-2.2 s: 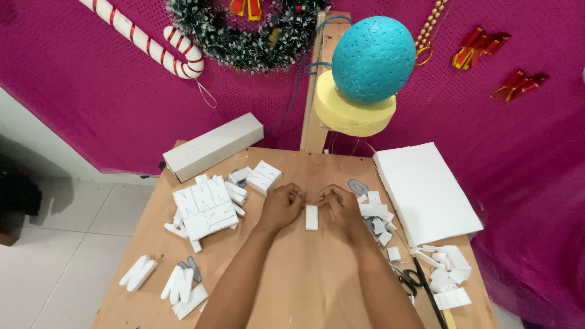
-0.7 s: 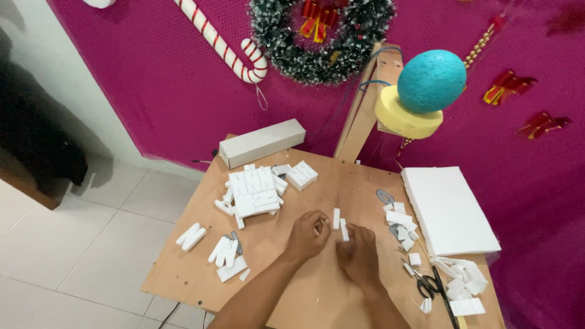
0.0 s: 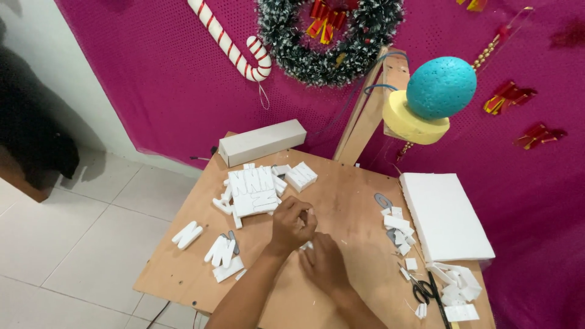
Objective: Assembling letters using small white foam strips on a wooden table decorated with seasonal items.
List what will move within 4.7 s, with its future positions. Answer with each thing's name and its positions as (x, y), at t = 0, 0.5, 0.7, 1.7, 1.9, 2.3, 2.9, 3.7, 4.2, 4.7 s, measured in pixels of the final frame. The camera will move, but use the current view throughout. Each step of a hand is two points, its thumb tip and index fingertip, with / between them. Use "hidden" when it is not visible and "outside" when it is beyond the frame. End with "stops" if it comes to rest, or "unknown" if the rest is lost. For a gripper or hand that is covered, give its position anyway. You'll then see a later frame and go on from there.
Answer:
small white foam strip: (309, 213) (287, 223) (278, 228) stops
small white foam strip: (307, 246) (250, 255) stops
white foam block with traced letter: (296, 181) (296, 181) (297, 179) (330, 188) (333, 191) (332, 192) (335, 192) (336, 198) stops
white foam block with traced letter: (306, 174) (306, 174) (308, 173) (341, 187) (343, 191) (342, 193) (345, 194) (347, 200) stops
left hand: (309, 211)/(312, 211) (306, 204)/(299, 183) (310, 206)/(301, 177) (330, 196)/(331, 194) (330, 198)/(333, 195) (326, 200)/(332, 192) (331, 197)/(334, 182) (332, 197)/(335, 188) stops
right hand: (303, 251)/(308, 246) (315, 238)/(312, 232) (351, 227)/(350, 221) (362, 205)/(359, 198) (357, 200)/(355, 192) (351, 200)/(349, 193) (354, 202)/(354, 194) (356, 200)/(354, 190) stops

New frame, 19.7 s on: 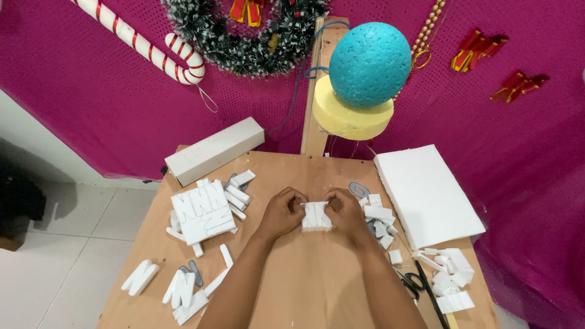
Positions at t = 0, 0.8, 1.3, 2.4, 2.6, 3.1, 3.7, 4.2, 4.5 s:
white foam block with traced letter: (310, 216) (311, 217) (311, 218) (312, 220) (312, 223) (313, 244) (309, 247) (307, 242) (293, 221)
white foam block with traced letter: (323, 216) (324, 217) (323, 218) (325, 220) (326, 222) (329, 243) (329, 247) (337, 235) (338, 223)
left hand: (304, 210)/(305, 203) (305, 211)/(306, 205) (305, 213)/(306, 206) (306, 215)/(306, 208) (307, 218)/(304, 212) (312, 263)/(309, 237) (309, 265)/(307, 241) (306, 261)/(303, 238) (296, 237)/(290, 222)
right hand: (326, 205)/(323, 200) (325, 207)/(324, 202) (325, 210)/(324, 204) (327, 211)/(326, 204) (327, 213)/(326, 208) (331, 235)/(328, 227) (327, 266)/(322, 236) (329, 258)/(332, 219) (333, 241)/(337, 213)

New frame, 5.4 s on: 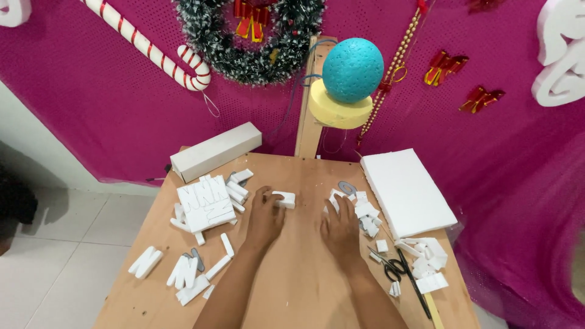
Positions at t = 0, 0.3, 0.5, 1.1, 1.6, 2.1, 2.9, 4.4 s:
white foam block with traced letter: (284, 199) (290, 195) (293, 197) (296, 203) stops
left hand: (281, 209)/(281, 199) (293, 203)/(288, 188) (291, 205)/(293, 190) (298, 211)/(295, 197) (300, 211)/(295, 199) (300, 213)/(295, 200) stops
right hand: (326, 219)/(326, 201) (307, 235)/(312, 235) (282, 250)/(293, 254) (281, 260)/(290, 265) stops

